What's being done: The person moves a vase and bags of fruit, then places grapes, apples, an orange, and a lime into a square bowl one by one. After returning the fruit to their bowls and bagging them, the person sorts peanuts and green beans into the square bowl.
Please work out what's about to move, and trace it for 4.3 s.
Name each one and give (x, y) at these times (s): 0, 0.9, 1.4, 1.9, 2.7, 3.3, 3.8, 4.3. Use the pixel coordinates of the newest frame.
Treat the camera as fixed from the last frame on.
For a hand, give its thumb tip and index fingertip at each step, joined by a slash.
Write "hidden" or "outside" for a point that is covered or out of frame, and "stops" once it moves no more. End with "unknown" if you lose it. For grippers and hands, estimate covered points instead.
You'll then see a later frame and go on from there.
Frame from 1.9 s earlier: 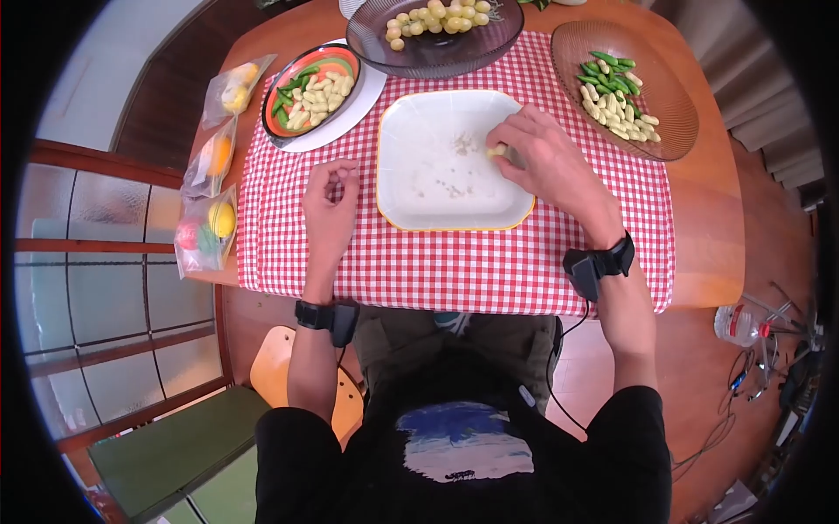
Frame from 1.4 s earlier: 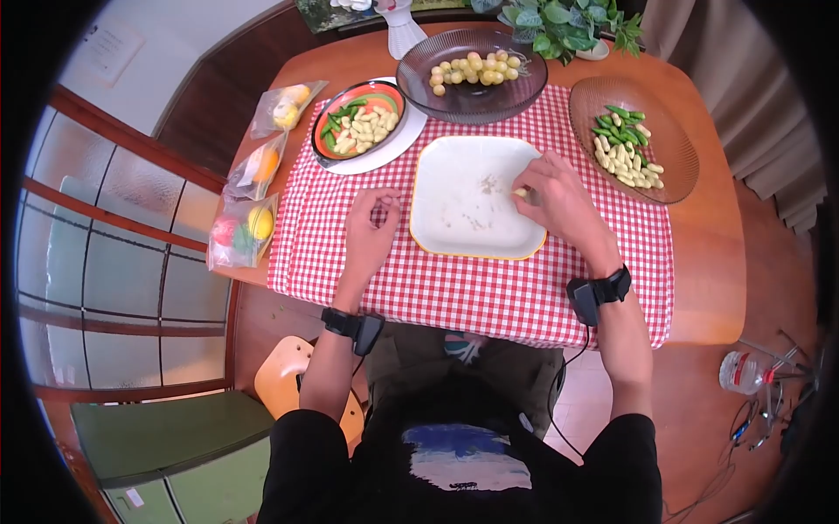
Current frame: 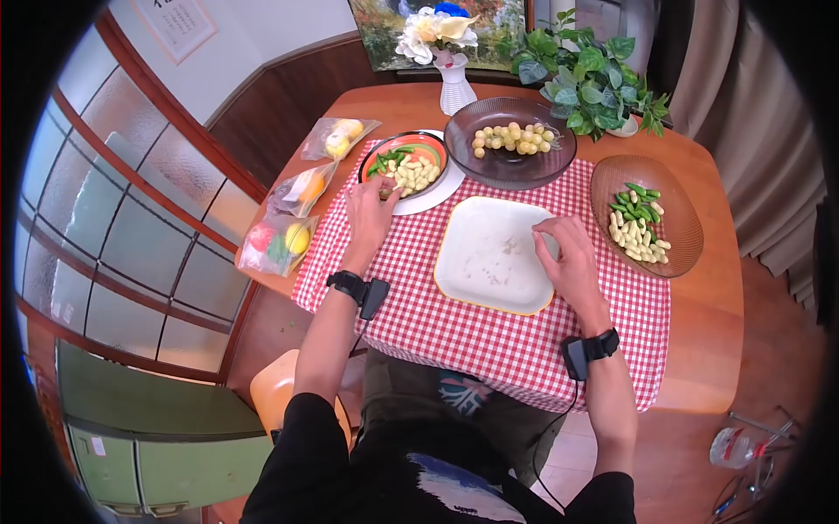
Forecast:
left hand: (398, 192)/(389, 184) (429, 238)/(427, 229) (433, 242)/(432, 231) (441, 249)/(440, 234) (435, 239)/(436, 231) stops
right hand: (536, 237)/(539, 230) (542, 236)/(544, 223) (619, 213)/(623, 211) (619, 236)/(621, 229) (521, 252)/(521, 240) (532, 265)/(528, 252) (527, 266)/(524, 254) (523, 266)/(523, 255)

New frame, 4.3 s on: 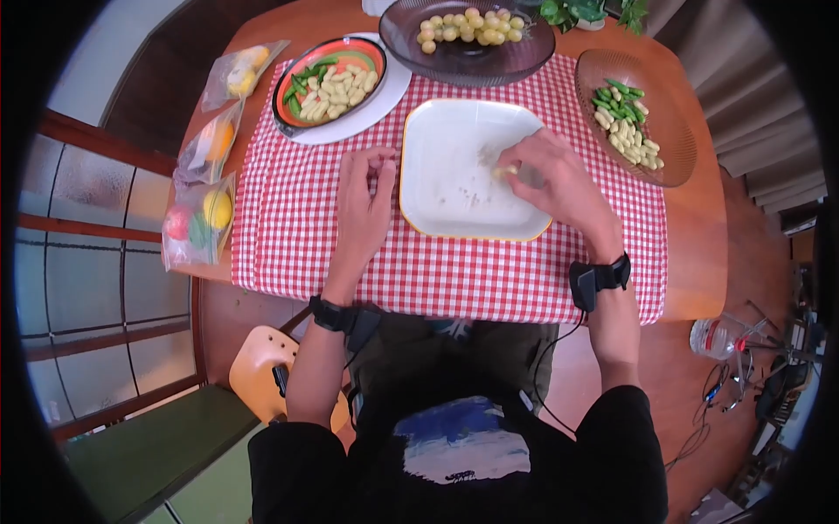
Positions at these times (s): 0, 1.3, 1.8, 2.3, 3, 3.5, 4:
peanut in shell: (506, 170) (504, 172) (485, 167) (389, 121) hidden hidden hidden
left hand: (390, 163)/(390, 153) (392, 164)/(391, 154) (445, 183)/(445, 163) (388, 135)/(375, 121) (340, 156)/(330, 147) (376, 181)/(372, 169) (376, 182)/(371, 166)
right hand: (512, 181)/(509, 167) (510, 183)/(507, 167) (496, 176)/(496, 160) (499, 164)/(501, 144) (523, 146)/(524, 129) (641, 123)/(644, 116) (626, 121)/(631, 114)

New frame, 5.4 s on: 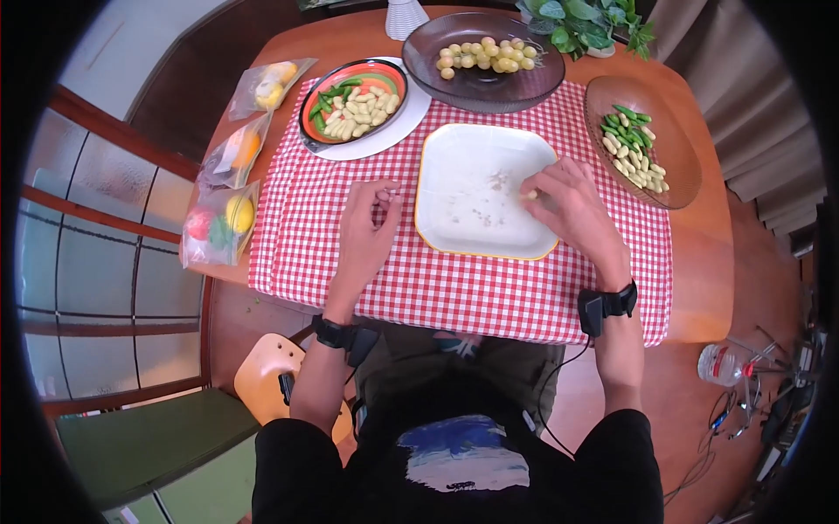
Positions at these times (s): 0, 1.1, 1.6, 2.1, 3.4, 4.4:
peanut in shell: (530, 195) (524, 185) (505, 197) hidden hidden hidden
left hand: (396, 199)/(393, 185) (414, 205)/(413, 189) (489, 214)/(488, 193) (374, 115)/(363, 105) (429, 192)/(447, 198) (386, 195)/(376, 193)
right hand: (532, 204)/(529, 189) (532, 198)/(533, 185) (512, 205)/(515, 188) (534, 184)/(532, 167) (575, 151)/(552, 117) (579, 159)/(576, 141)

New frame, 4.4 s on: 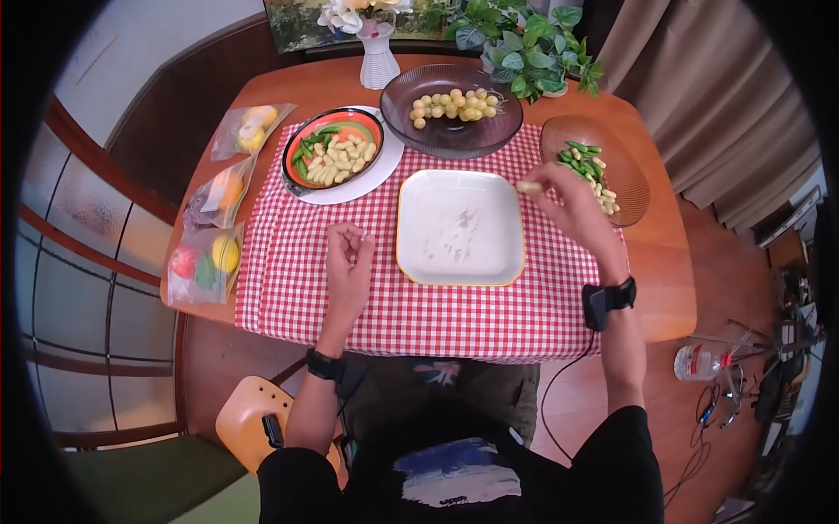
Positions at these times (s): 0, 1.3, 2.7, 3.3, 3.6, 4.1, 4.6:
peanut in shell: (528, 187) (497, 233) (388, 183) hidden hidden hidden hidden
left hand: (368, 236)/(360, 234) (373, 240)/(363, 235) (387, 195)/(379, 185) (342, 193)/(336, 181) (371, 244)/(370, 230) (370, 245)/(372, 234) (375, 248)/(374, 238)
right hand: (537, 193)/(534, 179) (500, 242)/(499, 229) (508, 217)/(511, 203) (514, 210)/(517, 200) (565, 187)/(569, 178) (596, 208)/(595, 200) (591, 205)/(592, 194)

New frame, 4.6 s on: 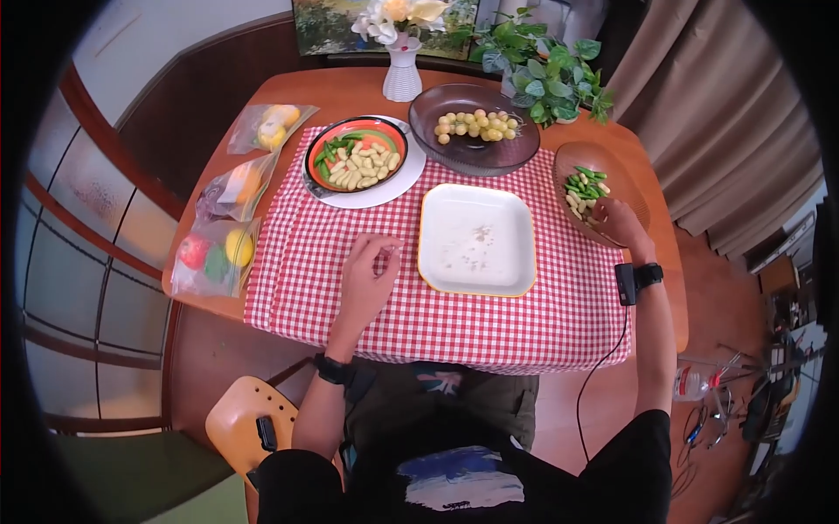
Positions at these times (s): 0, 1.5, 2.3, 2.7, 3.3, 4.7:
peanut in shell: hidden (510, 246) (510, 244) (508, 244) (428, 201) hidden
left hand: (397, 254)/(397, 244) (394, 252)/(398, 243) (407, 252)/(412, 242) (492, 264)/(497, 244) (421, 215)/(415, 201) (397, 254)/(397, 244)
right hand: (595, 227)/(596, 216) (513, 255)/(512, 245) (515, 253)/(515, 241) (511, 253)/(515, 240) (522, 237)/(526, 223) (600, 208)/(599, 197)

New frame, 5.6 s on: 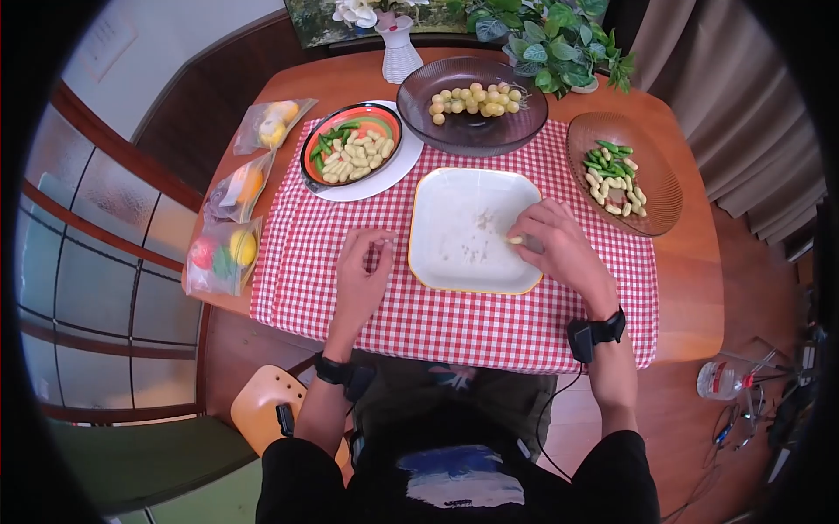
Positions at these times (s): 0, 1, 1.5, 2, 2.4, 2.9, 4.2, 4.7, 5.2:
peanut in shell: (515, 241) (514, 236) (514, 233) (510, 228) (486, 249) (343, 170) hidden hidden hidden
left hand: (388, 246)/(390, 235) (389, 248)/(390, 236) (406, 252)/(406, 240) (489, 248)/(491, 229) (471, 246)/(470, 235) (345, 179)/(335, 170) (385, 256)/(386, 243) stops
right hand: (519, 248)/(515, 235) (518, 249)/(517, 236) (516, 246)/(516, 228) (515, 243)/(520, 225) (519, 235)/(523, 211) (529, 216)/(532, 201) (636, 193)/(637, 179) (515, 235)/(509, 221) (524, 239)/(522, 227)

